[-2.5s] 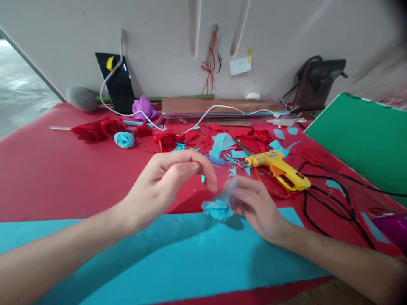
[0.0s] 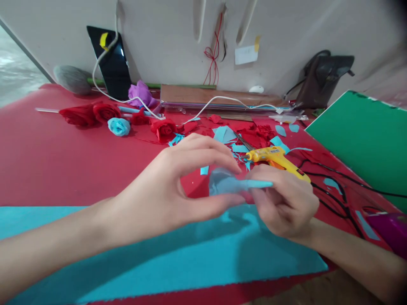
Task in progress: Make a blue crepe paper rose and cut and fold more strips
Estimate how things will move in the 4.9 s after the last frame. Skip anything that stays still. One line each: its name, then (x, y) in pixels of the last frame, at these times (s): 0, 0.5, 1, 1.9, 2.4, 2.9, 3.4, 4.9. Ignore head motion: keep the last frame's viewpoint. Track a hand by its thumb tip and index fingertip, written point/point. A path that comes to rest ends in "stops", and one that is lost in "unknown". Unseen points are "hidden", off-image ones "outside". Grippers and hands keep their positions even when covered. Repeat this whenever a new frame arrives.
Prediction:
blue crepe paper rose: (228, 186) (221, 179) (218, 199) (217, 191) (221, 166) (224, 150) (213, 138) (220, 147)
left hand: (242, 193)/(247, 178) (225, 182)/(227, 180) (237, 196)/(237, 195) (254, 190)/(242, 172) (214, 141)/(214, 147) (235, 176)/(235, 185) (224, 163)/(229, 170) (223, 173)/(228, 182)
right hand: (248, 189)/(244, 194) (248, 206)/(241, 195) (256, 197)/(253, 202) (254, 187)/(254, 204) (253, 176)/(245, 186) (235, 172)/(234, 195) (246, 174)/(248, 191) (260, 165)/(257, 176)

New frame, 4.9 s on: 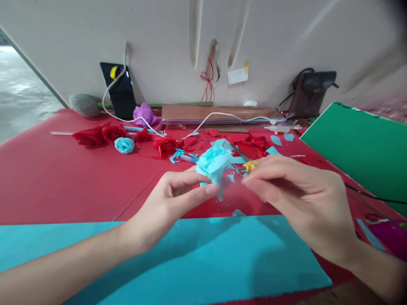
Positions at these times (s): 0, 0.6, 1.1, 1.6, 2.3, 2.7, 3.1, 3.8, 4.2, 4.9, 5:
blue crepe paper rose: (214, 165) (225, 174) (226, 176) (227, 178) (225, 173) (228, 176) (222, 182) (201, 156) (141, 167) (138, 149) (140, 149)
left hand: (217, 188)/(222, 197) (225, 200)/(237, 213) (227, 201)/(239, 221) (228, 202)/(239, 216) (225, 199)/(235, 213) (229, 200)/(236, 214) (213, 187)/(220, 187) (192, 166)/(196, 167) (138, 166)/(142, 168) (135, 139)/(144, 146) (135, 135)/(145, 142)
right hand: (248, 182)/(246, 192) (238, 194)/(237, 196) (246, 186)/(244, 193) (237, 198)/(239, 196) (251, 167)/(249, 177) (245, 170)/(249, 178) (232, 175)/(244, 169) (220, 182)/(228, 185) (222, 181)/(226, 187) (225, 177)/(230, 182) (224, 177)/(229, 183)

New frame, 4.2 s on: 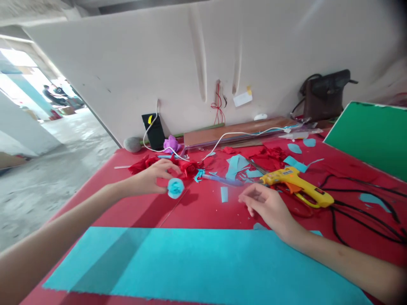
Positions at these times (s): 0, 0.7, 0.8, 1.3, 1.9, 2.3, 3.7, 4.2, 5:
blue crepe paper rose: (176, 188) (171, 173) stops
left hand: (174, 188)/(175, 189) (168, 166)/(174, 170) (168, 163)/(174, 167) (223, 197)/(230, 194) (235, 214)/(239, 215) (237, 216)/(235, 218) (238, 244)/(239, 251) (232, 234)/(235, 242) (232, 246)/(238, 252)
right hand: (240, 196)/(244, 200) (241, 192)/(247, 196) (241, 192)/(247, 197) (241, 214)/(237, 220) (244, 220)/(230, 218) (244, 217)/(228, 211) (247, 248)/(244, 253) (249, 243)/(250, 247) (251, 252)/(237, 248)

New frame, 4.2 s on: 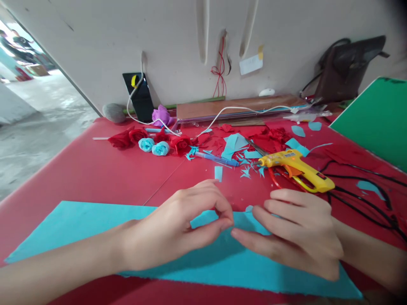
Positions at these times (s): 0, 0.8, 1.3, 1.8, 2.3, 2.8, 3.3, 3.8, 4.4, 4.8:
left hand: (225, 219)/(227, 228) (223, 231)/(230, 238) (225, 226)/(228, 234) (213, 202)/(210, 218) (226, 197)/(232, 196) (221, 183)/(210, 196) (198, 181)/(198, 184) (190, 197)/(193, 199) (194, 210)/(199, 211) (205, 214)/(223, 193)
right hand: (243, 227)/(243, 232) (243, 236)/(228, 233) (245, 241)/(228, 235) (252, 227)/(232, 225) (246, 204)/(231, 197) (238, 190)/(230, 182) (214, 256)/(197, 237) (245, 191)/(242, 193) (256, 204)/(257, 202) (249, 149)/(244, 149)

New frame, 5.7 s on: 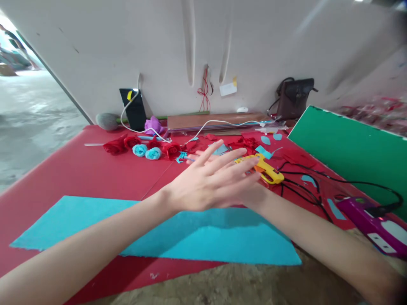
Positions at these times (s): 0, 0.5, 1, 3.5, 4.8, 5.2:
long blue crepe paper sheet: (162, 230) (162, 230) (169, 231) (155, 238) (158, 226) (158, 226)
left hand: (230, 184)/(251, 177) (183, 226)/(187, 224) (189, 256)/(187, 238) (167, 249)/(189, 227) unknown
right hand: (209, 176)/(213, 183) (232, 247)/(225, 233) (237, 262)/(226, 235) unknown

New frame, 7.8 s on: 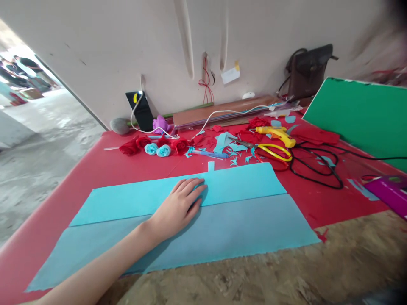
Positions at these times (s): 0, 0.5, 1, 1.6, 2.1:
scissors with yellow and red handles: (262, 150) (262, 150) (262, 150) (259, 147) (276, 131)

